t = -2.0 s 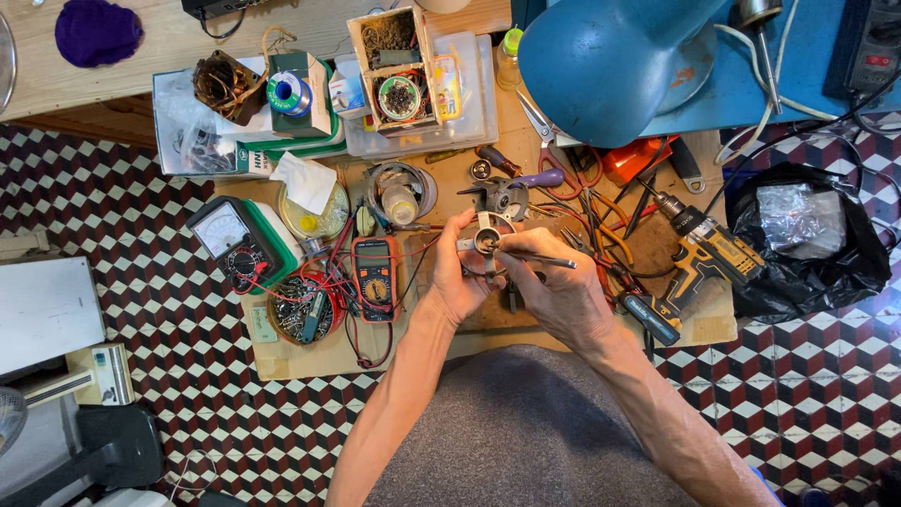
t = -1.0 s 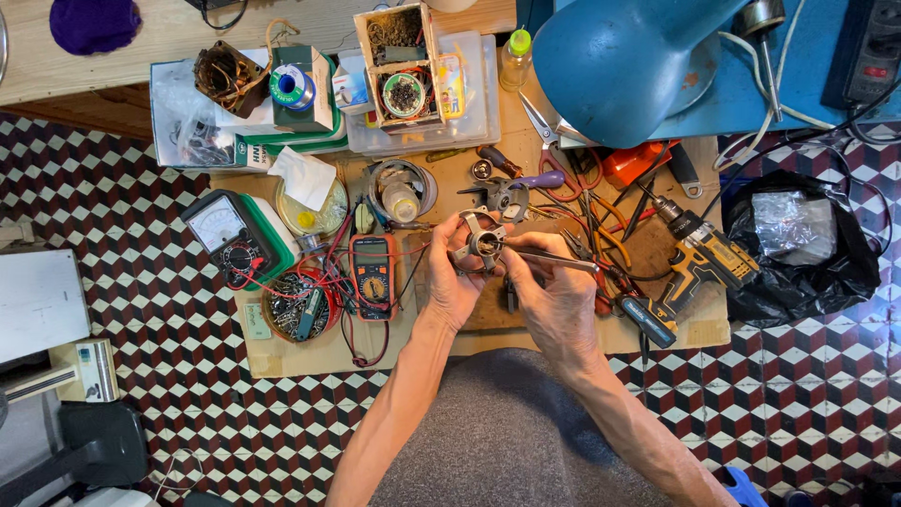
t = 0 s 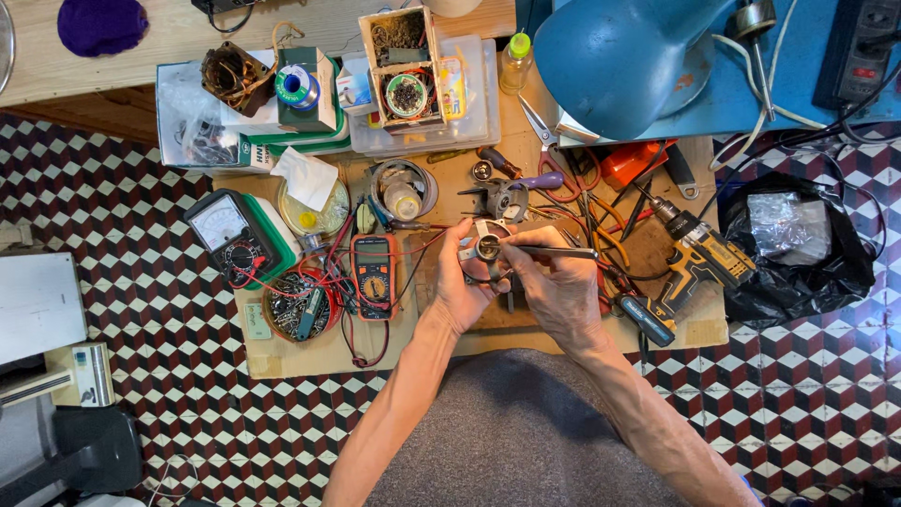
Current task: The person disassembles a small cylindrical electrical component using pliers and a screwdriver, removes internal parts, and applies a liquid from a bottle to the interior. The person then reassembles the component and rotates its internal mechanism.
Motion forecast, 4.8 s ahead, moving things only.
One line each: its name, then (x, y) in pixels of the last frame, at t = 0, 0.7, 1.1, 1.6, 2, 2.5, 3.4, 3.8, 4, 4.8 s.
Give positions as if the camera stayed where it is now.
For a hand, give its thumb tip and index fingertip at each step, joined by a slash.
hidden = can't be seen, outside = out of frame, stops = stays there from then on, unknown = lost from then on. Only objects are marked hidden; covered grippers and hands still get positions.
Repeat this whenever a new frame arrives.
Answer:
round metal motor end housing: (487, 251) (490, 255) (493, 256) (489, 256) (481, 262) (422, 262) (313, 344) (315, 339) (311, 340) (334, 298)
long metal tweezers: (550, 251) (557, 269) (560, 268) (563, 279) (617, 274) (587, 299) (316, 195) (325, 210) (319, 205) (459, 264)
left hand: (463, 221)/(507, 229) (464, 224)/(512, 233) (466, 230)/(512, 233) (460, 229)/(509, 231) (450, 238)/(490, 239) (451, 279)/(391, 233) (346, 346)/(281, 327) (346, 343)/(281, 321) (343, 344)/(279, 323) (379, 313)/(288, 278)
right hand: (508, 252)/(509, 244) (511, 268)/(514, 257) (513, 260)/(520, 251) (515, 269)/(523, 260) (572, 264)/(580, 261) (548, 291)/(556, 287) (304, 210)/(309, 206) (315, 226)/(318, 219) (306, 219)/(309, 211) (439, 268)/(441, 260)

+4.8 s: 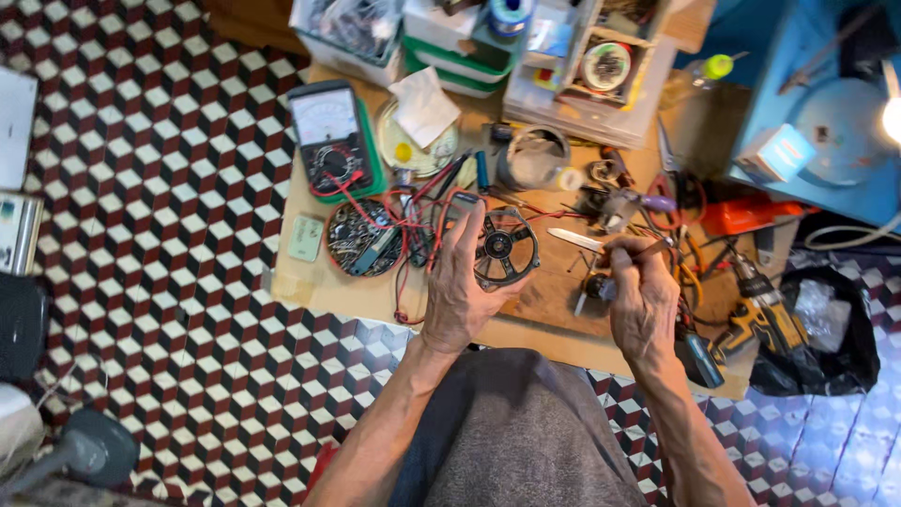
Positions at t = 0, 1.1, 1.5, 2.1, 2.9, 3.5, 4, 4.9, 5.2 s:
round metal motor end housing: (501, 246) (728, 219) (713, 210) (709, 210) (705, 210) (715, 210) (714, 212) (671, 232) (584, 279)
long metal tweezers: (641, 253) (818, 237) hidden hidden hidden hidden hidden (751, 232) (632, 270)
left hand: (531, 278)/(475, 206) (755, 223)/(730, 190) (738, 209)/(722, 193) (733, 208)/(719, 193) (734, 207)/(720, 196) (749, 205)/(735, 199) (746, 208)/(729, 208) (695, 230)/(679, 226) (589, 275)/(579, 273)
right hand: (617, 251)/(611, 244) (797, 238)/(764, 244) (792, 223)/(762, 217) (792, 219)/(759, 219) (784, 223)/(754, 218) (797, 218)/(762, 217) (800, 214)/(762, 220) (733, 241)/(706, 248) (622, 286)/(608, 287)

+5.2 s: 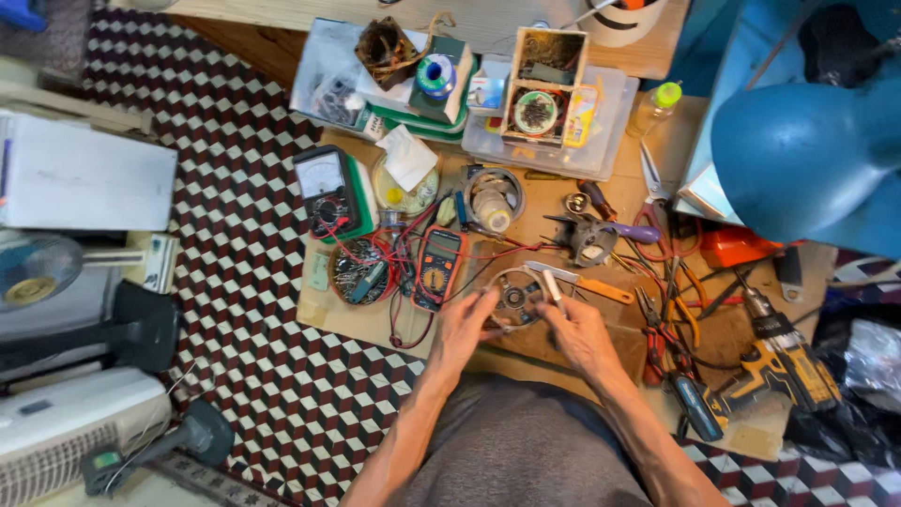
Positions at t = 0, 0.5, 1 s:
long metal tweezers: (553, 290) (528, 303) (639, 270)
left hand: (485, 295)/(494, 293) (455, 297)/(460, 274) (545, 293)/(545, 285)
right hand: (538, 306)/(533, 306) (520, 312)/(521, 312) (619, 284)/(624, 287)

